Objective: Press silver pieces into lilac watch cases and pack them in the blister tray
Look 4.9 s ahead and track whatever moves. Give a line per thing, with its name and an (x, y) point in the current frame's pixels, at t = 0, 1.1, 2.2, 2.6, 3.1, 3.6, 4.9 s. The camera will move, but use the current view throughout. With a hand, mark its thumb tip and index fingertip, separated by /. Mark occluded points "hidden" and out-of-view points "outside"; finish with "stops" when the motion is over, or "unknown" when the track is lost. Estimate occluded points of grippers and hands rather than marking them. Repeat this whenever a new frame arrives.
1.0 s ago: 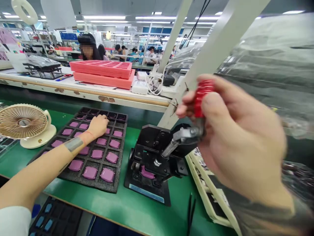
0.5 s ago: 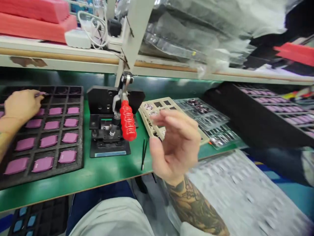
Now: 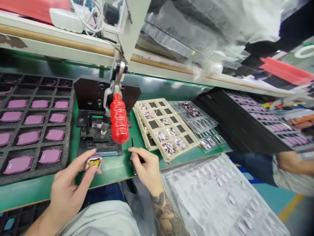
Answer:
lilac watch case with yellow insert: hidden (100, 159) (97, 160) (99, 161) (99, 161) (103, 166) hidden
black tweezers: (133, 156) (126, 159) (130, 145) stops
right hand: (134, 153)/(127, 150) (121, 161)/(118, 159) (135, 143)/(130, 139) (150, 107)/(147, 106) (157, 105)/(152, 103) (110, 161)/(104, 159) (163, 185)/(164, 171)

